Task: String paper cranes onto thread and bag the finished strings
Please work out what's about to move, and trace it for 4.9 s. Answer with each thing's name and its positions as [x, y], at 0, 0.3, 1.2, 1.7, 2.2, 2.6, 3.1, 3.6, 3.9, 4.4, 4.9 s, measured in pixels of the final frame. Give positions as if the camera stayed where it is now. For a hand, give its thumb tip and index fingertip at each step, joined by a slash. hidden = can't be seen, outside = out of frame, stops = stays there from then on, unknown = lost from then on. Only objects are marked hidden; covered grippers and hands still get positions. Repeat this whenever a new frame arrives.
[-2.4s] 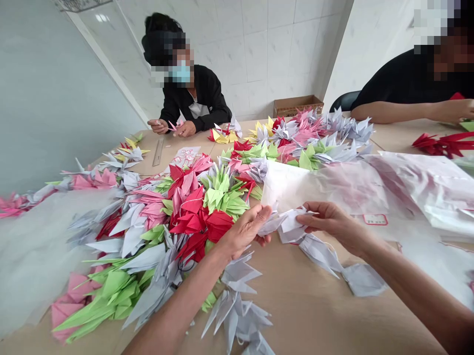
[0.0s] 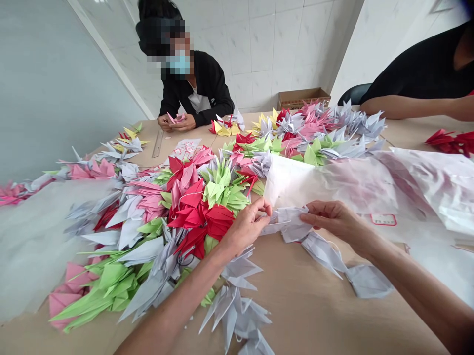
left hand: [274, 219]/[271, 216] [281, 221]/[276, 217] [288, 226]/[285, 227] [285, 235]/[289, 222] [266, 226]/[277, 232] [266, 226]/[274, 232] [271, 232]/[276, 237] [270, 233]/[276, 237] [271, 234]/[276, 237] [269, 233]/[276, 237] [270, 230]/[273, 234]
right hand: [300, 215]/[308, 228] [298, 219]/[302, 228] [290, 225]/[290, 226] [294, 222]/[293, 226] [297, 214]/[297, 207] [300, 219]/[301, 214] [302, 210]/[305, 215] [302, 212]/[303, 216] [300, 213]/[302, 215] [302, 215]/[296, 215] [303, 216]/[295, 216]

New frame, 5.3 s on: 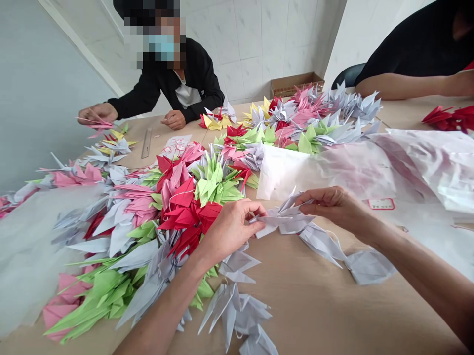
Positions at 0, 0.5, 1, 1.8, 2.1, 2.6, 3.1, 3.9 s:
left hand: [266, 223]/[268, 224] [269, 228]/[277, 232] [272, 225]/[281, 229] [273, 217]/[269, 211] [277, 220]/[276, 209] [273, 223]/[277, 205] [275, 239]/[279, 220] [268, 232]/[284, 216]
right hand: [299, 208]/[290, 209] [300, 206]/[293, 205] [296, 207]/[293, 209] [286, 215]/[286, 208] [284, 213]/[282, 210] [288, 213]/[288, 215] [299, 215]/[294, 217] [300, 218]/[304, 220]

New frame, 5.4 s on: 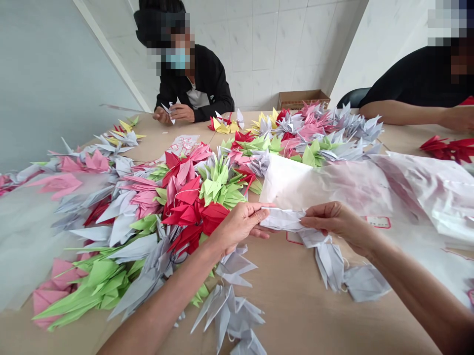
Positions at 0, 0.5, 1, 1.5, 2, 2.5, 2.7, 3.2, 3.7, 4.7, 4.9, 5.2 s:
string of pale grey paper cranes: [295, 224] [297, 226] [296, 225] [295, 226] [292, 237] [292, 228] [294, 224] [296, 225] [298, 222] [306, 232] [306, 232] [308, 229]
left hand: [274, 212]/[278, 205] [281, 214]/[283, 209] [287, 219]/[287, 214] [283, 222]/[284, 219] [287, 222]/[285, 234] [283, 239]/[284, 212] [284, 234]/[280, 209] [288, 236]/[281, 208] [285, 222]/[278, 204] [280, 228]/[272, 221] [278, 230]/[271, 222] [271, 248]/[274, 233]
right hand: [299, 222]/[308, 232] [297, 226]/[305, 234] [297, 227]/[302, 232] [299, 227]/[295, 225] [289, 231]/[297, 238] [294, 229]/[289, 214] [291, 233]/[286, 215] [293, 232]/[286, 218] [295, 228]/[288, 214] [321, 224]/[315, 215] [319, 232]/[320, 229] [318, 220]/[324, 227]

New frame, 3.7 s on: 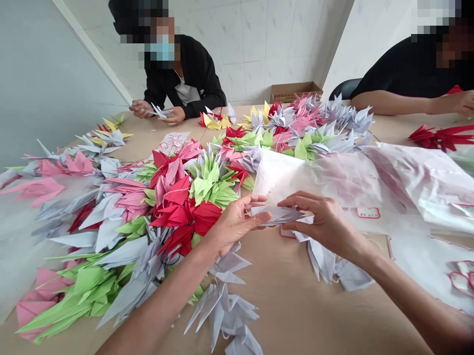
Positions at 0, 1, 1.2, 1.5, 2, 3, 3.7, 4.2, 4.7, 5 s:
string of pale grey paper cranes: [289, 218] [297, 227] [297, 227] [300, 224] [297, 224] [286, 219] [286, 222] [285, 221] [289, 227] [292, 222]
left hand: [276, 218]/[269, 200] [271, 224]/[263, 217] [269, 227]/[263, 219] [263, 245]/[265, 230] [275, 228]/[268, 220] [267, 209]/[259, 203] [267, 218]/[263, 213] [268, 215]/[262, 211] [274, 221]/[268, 216] [280, 232]/[274, 212]
right hand: [287, 223]/[279, 210] [313, 218]/[307, 209] [311, 226]/[311, 223] [309, 214]/[315, 221] [304, 212]/[304, 215] [285, 225]/[283, 230] [316, 223]/[319, 228] [318, 224]/[320, 231] [304, 235]/[289, 204] [301, 213]/[300, 220]

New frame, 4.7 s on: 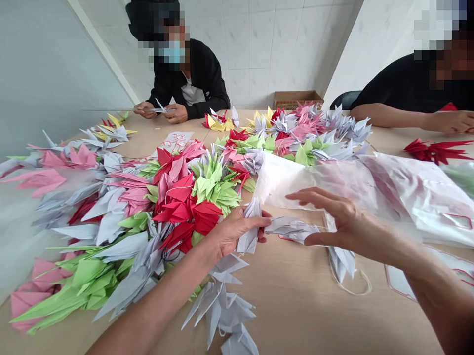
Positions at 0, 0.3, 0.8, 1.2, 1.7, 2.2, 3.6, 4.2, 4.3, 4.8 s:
string of pale grey paper cranes: [289, 229] [291, 224] [297, 219] [299, 219] [298, 221] [298, 220] [295, 225] [293, 230] stops
left hand: [275, 222]/[269, 217] [280, 232]/[274, 214] [272, 229]/[275, 205] [268, 230]/[274, 210] [269, 235]/[274, 222] [269, 233]/[273, 223] [269, 245]/[285, 233] [266, 230]/[276, 209] [266, 231]/[277, 210] [270, 229]/[274, 209]
right hand: [303, 236]/[290, 206] [301, 215]/[299, 222] [309, 206]/[307, 215] [311, 201]/[306, 209] [309, 203]/[305, 210] [306, 201]/[303, 208] [300, 206]/[292, 194] [302, 236]/[292, 221] [292, 241]/[279, 219] [294, 220]/[291, 228]

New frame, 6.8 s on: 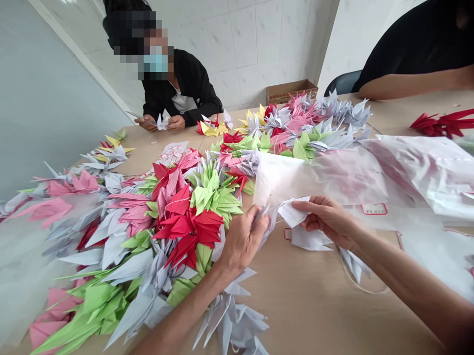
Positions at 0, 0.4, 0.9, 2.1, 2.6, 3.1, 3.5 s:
string of pale grey paper cranes: [292, 217] [290, 219] [287, 226] [285, 225] [284, 223] [285, 220] [283, 219]
left hand: [268, 217]/[265, 228] [275, 232]/[265, 236] [272, 243]/[266, 244] [267, 239]/[264, 242] [274, 238]/[268, 240] [282, 238]/[268, 226] [269, 214]/[267, 228]
right hand: [290, 204]/[295, 213] [291, 208]/[294, 213] [288, 212]/[292, 219] [285, 215]/[285, 224] [285, 213]/[281, 220] [286, 215]/[281, 217] [287, 214]/[283, 214]

